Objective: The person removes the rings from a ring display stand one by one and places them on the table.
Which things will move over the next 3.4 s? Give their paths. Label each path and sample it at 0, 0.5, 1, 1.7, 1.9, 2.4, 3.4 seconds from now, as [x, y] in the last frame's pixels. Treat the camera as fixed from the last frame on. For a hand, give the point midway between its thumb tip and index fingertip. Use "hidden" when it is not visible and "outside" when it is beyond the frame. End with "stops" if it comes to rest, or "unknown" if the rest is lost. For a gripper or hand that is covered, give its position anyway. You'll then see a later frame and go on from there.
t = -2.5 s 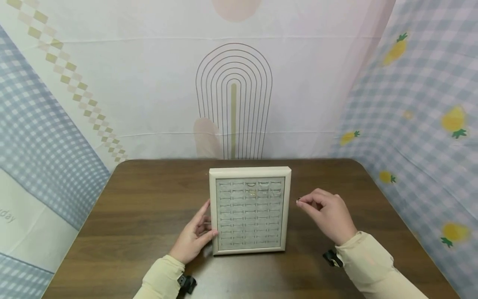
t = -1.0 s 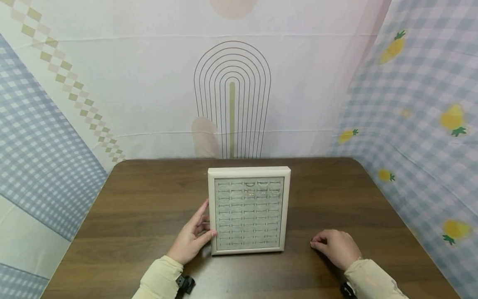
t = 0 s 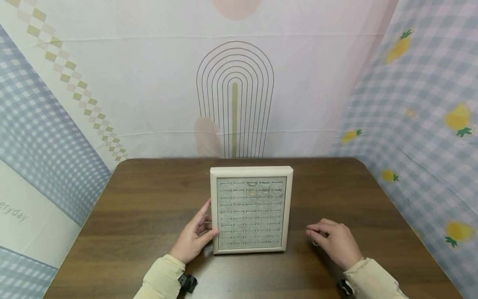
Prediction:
right hand: [308, 230] [305, 218] [297, 206] [286, 198] [283, 196] [277, 195] [278, 197]

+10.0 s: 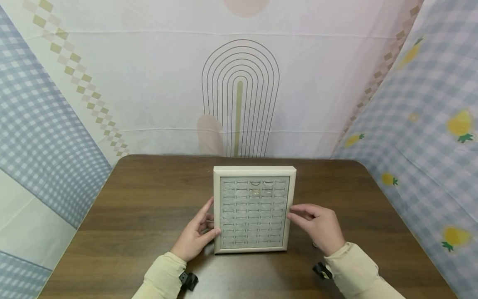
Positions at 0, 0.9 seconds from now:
right hand: [289, 211] [272, 195]

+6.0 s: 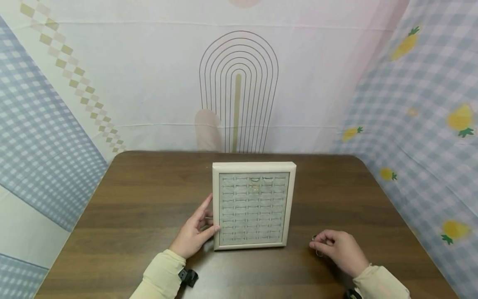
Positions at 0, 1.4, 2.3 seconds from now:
right hand: [313, 244] [276, 187] [266, 184]

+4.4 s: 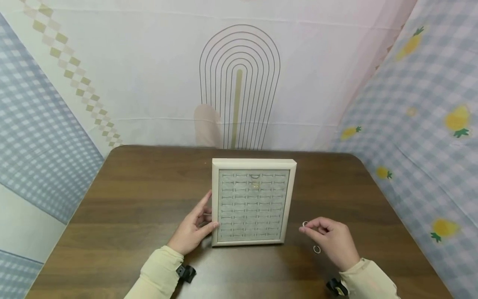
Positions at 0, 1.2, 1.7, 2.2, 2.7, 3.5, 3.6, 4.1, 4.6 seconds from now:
silver band ring: [305, 224] [327, 246] [327, 247] [328, 247] hidden hidden hidden hidden hidden
right hand: [303, 229] [327, 250] [327, 251] [326, 250] [317, 243] [290, 215] [287, 212] [272, 194] [264, 183]

